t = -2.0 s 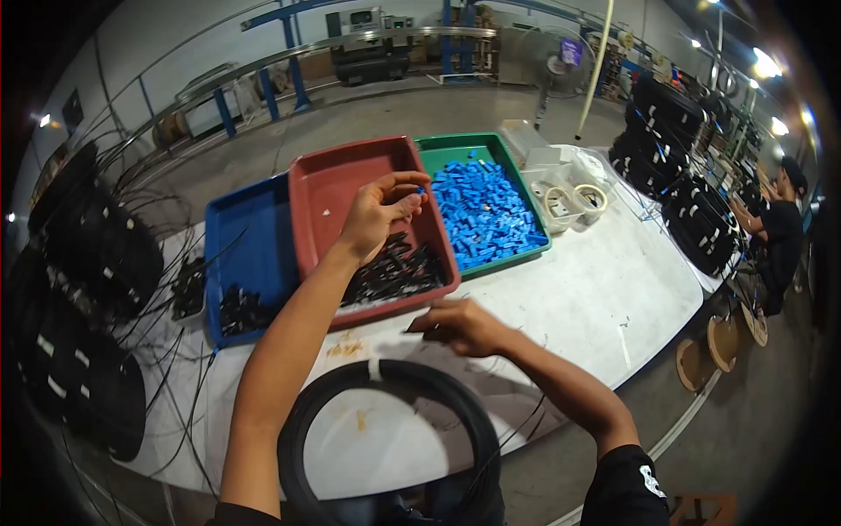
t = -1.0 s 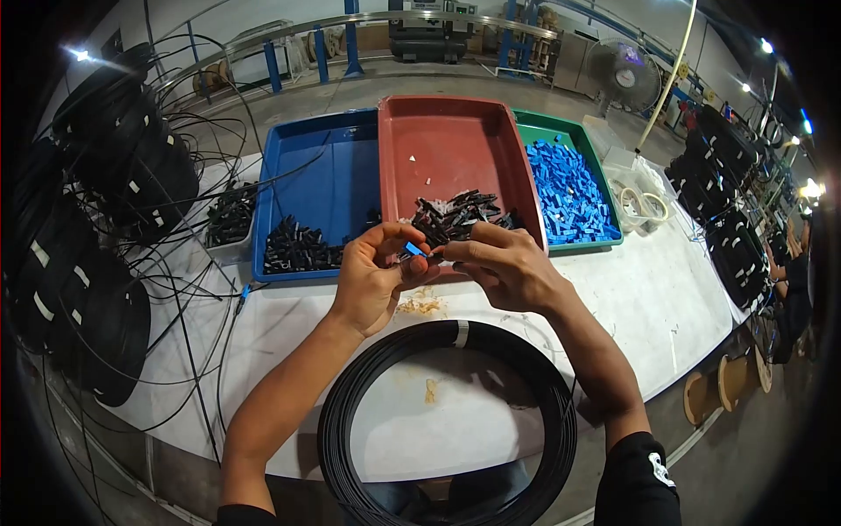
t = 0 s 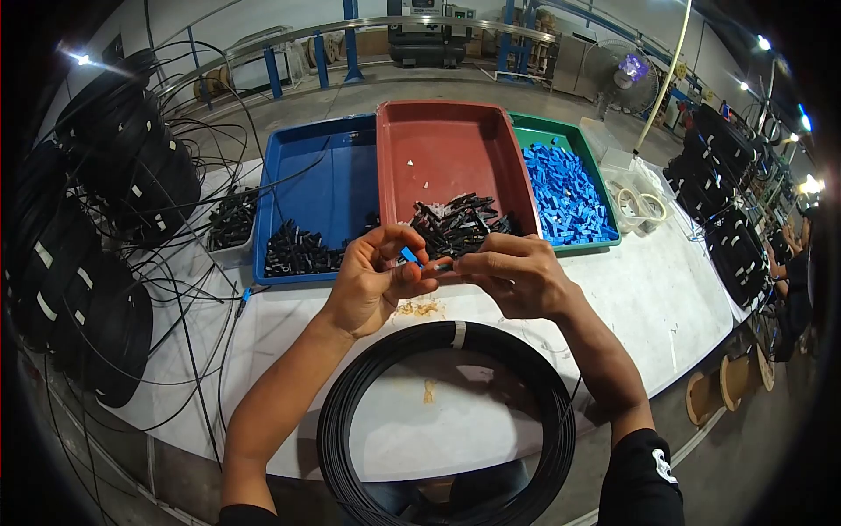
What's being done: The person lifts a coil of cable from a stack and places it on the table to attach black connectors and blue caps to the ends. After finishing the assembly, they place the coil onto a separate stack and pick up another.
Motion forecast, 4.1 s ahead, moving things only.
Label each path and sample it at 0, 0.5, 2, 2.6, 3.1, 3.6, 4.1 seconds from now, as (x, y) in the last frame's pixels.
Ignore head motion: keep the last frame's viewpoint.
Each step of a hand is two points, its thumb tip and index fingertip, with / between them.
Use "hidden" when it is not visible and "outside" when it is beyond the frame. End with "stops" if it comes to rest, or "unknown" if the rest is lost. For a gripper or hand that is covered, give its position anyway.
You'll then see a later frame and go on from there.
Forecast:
small blue connector cap: (409, 255) (425, 262) (446, 296) (453, 301) (451, 301) (423, 308) (423, 308)
left hand: (416, 265)/(413, 242) (423, 268)/(422, 252) (441, 309)/(421, 295) (447, 312)/(425, 303) (352, 343)/(345, 316) (287, 523)/(284, 507) (319, 495)/(341, 483)
right hand: (475, 277)/(461, 264) (477, 268)/(480, 258) (472, 289)/(482, 279) (473, 288)/(480, 281) (482, 307)/(475, 298) (449, 373)/(433, 346) outside/(330, 515)

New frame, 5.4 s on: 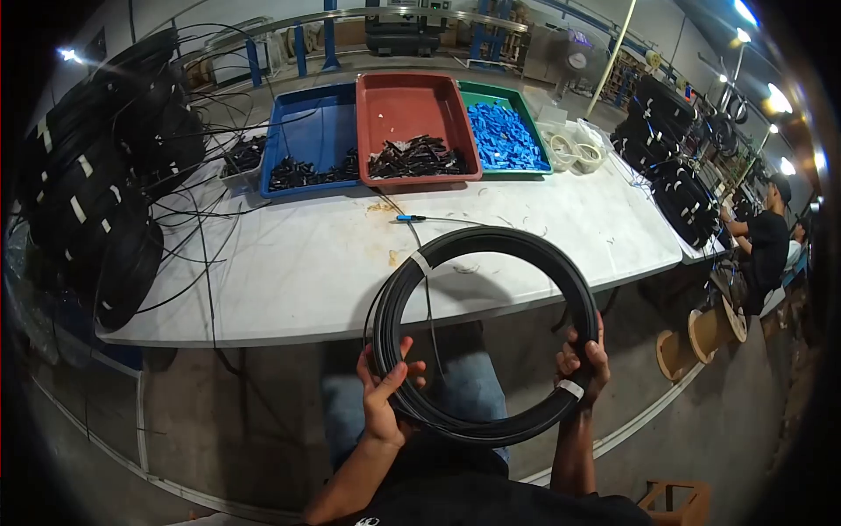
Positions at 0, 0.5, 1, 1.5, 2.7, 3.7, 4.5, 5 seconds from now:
coil of black cable: (485, 334) (478, 335) (466, 348) (448, 359) (673, 232) (616, 265) (624, 243) (619, 250)
small blue connector cap: (403, 218) (414, 211) hidden hidden hidden (644, 176) stops
left hand: (397, 364)/(379, 341) (377, 342)/(403, 337) (414, 373)/(348, 327) (390, 398)/(335, 330) (654, 175)/(649, 154) (626, 191)/(613, 171) (641, 201)/(634, 209) (622, 185)/(627, 174)
right hand: (596, 345)/(595, 309) (574, 338)/(581, 313) (543, 318)/(570, 286) (521, 321)/(531, 305) (714, 240)/(714, 250) (664, 274)/(673, 281) (666, 263)/(677, 266) (662, 269)/(673, 273)

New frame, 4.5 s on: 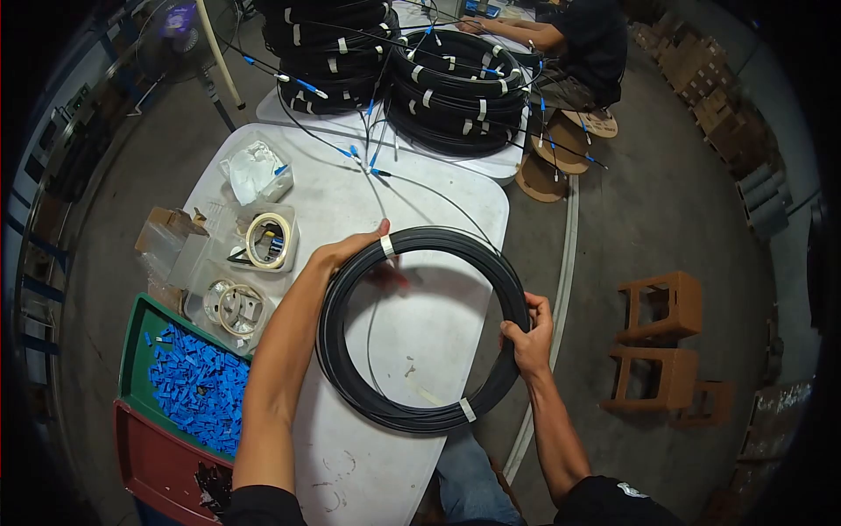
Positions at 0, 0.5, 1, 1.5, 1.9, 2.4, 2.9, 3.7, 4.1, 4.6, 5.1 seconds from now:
coil of black cable: (423, 330) (426, 329) (433, 327) (426, 324) (422, 321) (426, 323) (413, 310) (387, 313) outside outside hidden
small blue connector cap: (374, 172) (371, 179) (452, 297) (451, 231) (421, 197) (366, 160) hidden hidden hidden hidden hidden
left hand: (395, 230)/(397, 258) (346, 192)/(339, 171) (400, 261)/(403, 235) (416, 218)/(431, 202) (409, 217)/(390, 184) (379, 209)/(337, 175) (446, 256)/(454, 201) (455, 261)/(455, 208) (279, 515)/(280, 509) unknown
right hand: (504, 322)/(521, 297) (503, 332)/(520, 307) (506, 334)/(525, 306) (495, 322)/(511, 299) (495, 317)/(514, 294) (494, 319)/(510, 297) (475, 331)/(498, 313) (539, 294)/(529, 286) (338, 521)/(317, 485) unknown

